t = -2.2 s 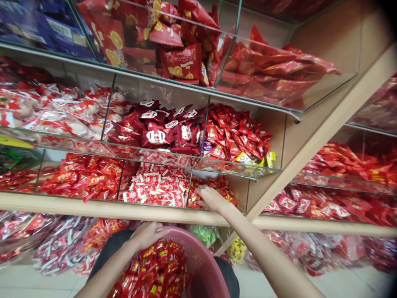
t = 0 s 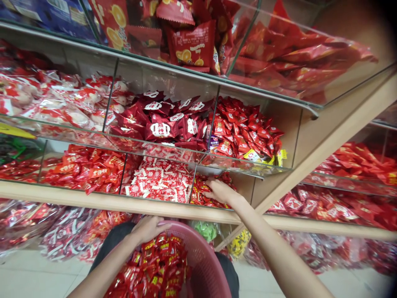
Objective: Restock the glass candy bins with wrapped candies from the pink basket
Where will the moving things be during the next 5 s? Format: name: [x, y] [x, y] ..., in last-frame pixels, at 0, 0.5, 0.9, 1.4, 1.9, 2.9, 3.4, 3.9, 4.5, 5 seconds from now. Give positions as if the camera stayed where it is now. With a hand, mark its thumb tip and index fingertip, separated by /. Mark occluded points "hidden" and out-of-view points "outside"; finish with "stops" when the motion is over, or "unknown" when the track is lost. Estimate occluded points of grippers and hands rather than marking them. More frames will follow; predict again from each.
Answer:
pink plastic basket: [169, 269] [167, 278] [164, 280] [163, 282] [163, 282] [165, 277] [168, 273] [171, 268] [171, 267] [171, 265]
handful of red wrapped candies: [210, 192] [210, 210] [193, 292] [186, 287] hidden hidden hidden hidden hidden hidden
right hand: [203, 193]/[206, 189] [208, 217]/[209, 217] outside/[192, 287] [186, 297]/[185, 291] [190, 285]/[184, 275] [192, 290]/[189, 266] [214, 184]/[207, 181] [209, 185]/[207, 181] [207, 195]/[207, 190] [204, 194]/[207, 190]

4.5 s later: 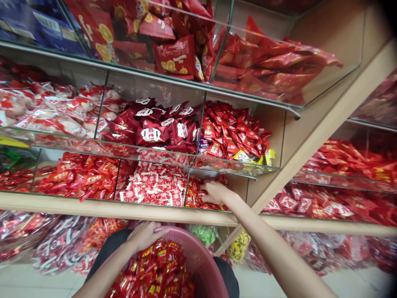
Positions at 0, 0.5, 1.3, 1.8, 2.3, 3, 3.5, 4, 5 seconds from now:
pink plastic basket: [167, 273] [168, 272] [169, 271] [168, 270] [168, 271] [167, 272] [166, 278] [163, 289] [162, 287]
handful of red wrapped candies: hidden hidden hidden hidden hidden [194, 188] [197, 184] [202, 220] [184, 264]
right hand: [203, 198]/[203, 192] [200, 197]/[203, 193] [204, 188]/[206, 185] unknown

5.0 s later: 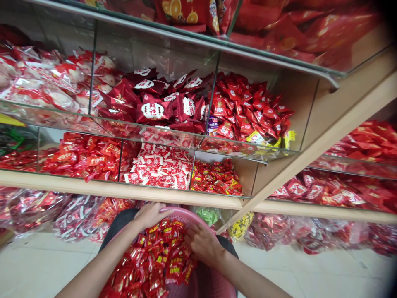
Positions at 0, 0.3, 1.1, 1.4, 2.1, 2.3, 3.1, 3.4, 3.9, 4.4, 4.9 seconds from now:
pink plastic basket: [167, 259] [168, 259] [169, 255] [171, 252] [172, 248] [172, 249] [172, 248] [173, 248] [172, 249] [170, 252] [169, 256]
handful of red wrapped candies: hidden hidden hidden hidden [208, 177] [201, 179] [200, 180] [201, 180] [198, 179] [196, 181] [201, 179]
right hand: [187, 250]/[187, 240] [188, 253]/[190, 236] [187, 235]/[191, 225] [207, 180]/[207, 181] [202, 184]/[199, 175] [197, 188]/[193, 173] [198, 184]/[194, 177] [199, 184]/[197, 176] [194, 186]/[195, 178] [195, 186]/[196, 183] [199, 183]/[199, 180]

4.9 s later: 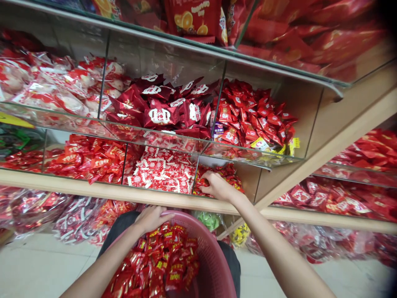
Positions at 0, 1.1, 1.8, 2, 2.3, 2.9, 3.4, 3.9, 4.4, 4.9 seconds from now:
left hand: [173, 214]/[164, 220] [173, 215]/[164, 221] [174, 214]/[163, 221] [174, 214]/[164, 220] [173, 210]/[169, 213] [172, 209]/[171, 209] [171, 209]/[169, 210] [172, 210]/[168, 214] [172, 210]/[165, 218] [172, 210]/[165, 219]
right hand: [202, 187]/[202, 184] [194, 236]/[189, 232] [194, 233]/[189, 229] [192, 235]/[189, 226] [182, 230]/[180, 220] [215, 188]/[216, 187] [224, 188]/[222, 185] [222, 191]/[217, 184] [223, 190]/[221, 179] [220, 193]/[216, 180]

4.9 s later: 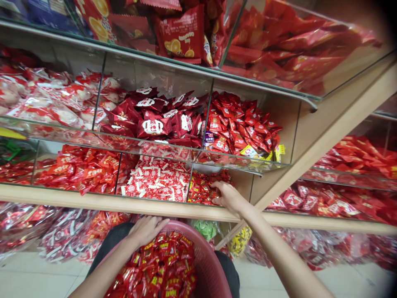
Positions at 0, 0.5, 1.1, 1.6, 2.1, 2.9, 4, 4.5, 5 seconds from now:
pink plastic basket: [167, 269] [167, 269] [167, 268] [168, 268] [168, 268] [166, 269] [163, 277] stops
handful of red wrapped candies: hidden hidden hidden hidden [212, 188] [208, 187] [195, 240] [161, 271] hidden
right hand: [215, 200]/[211, 187] [217, 196]/[210, 187] [213, 197]/[211, 189] [217, 196]/[210, 196] [213, 191]/[211, 187] [206, 189]/[209, 186] [189, 247]/[189, 242] [159, 284]/[158, 277] [161, 272]/[161, 266]

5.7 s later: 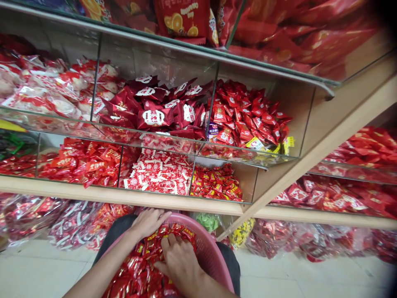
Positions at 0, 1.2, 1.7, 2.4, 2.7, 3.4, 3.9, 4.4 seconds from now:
pink plastic basket: [166, 263] [170, 258] stops
right hand: [156, 267]/[164, 247] [230, 192]/[226, 188] [225, 191]/[219, 184] [227, 194]/[222, 189] [223, 187]/[218, 182] [224, 192]/[221, 181] [224, 191]/[222, 184] [233, 190]/[227, 184]

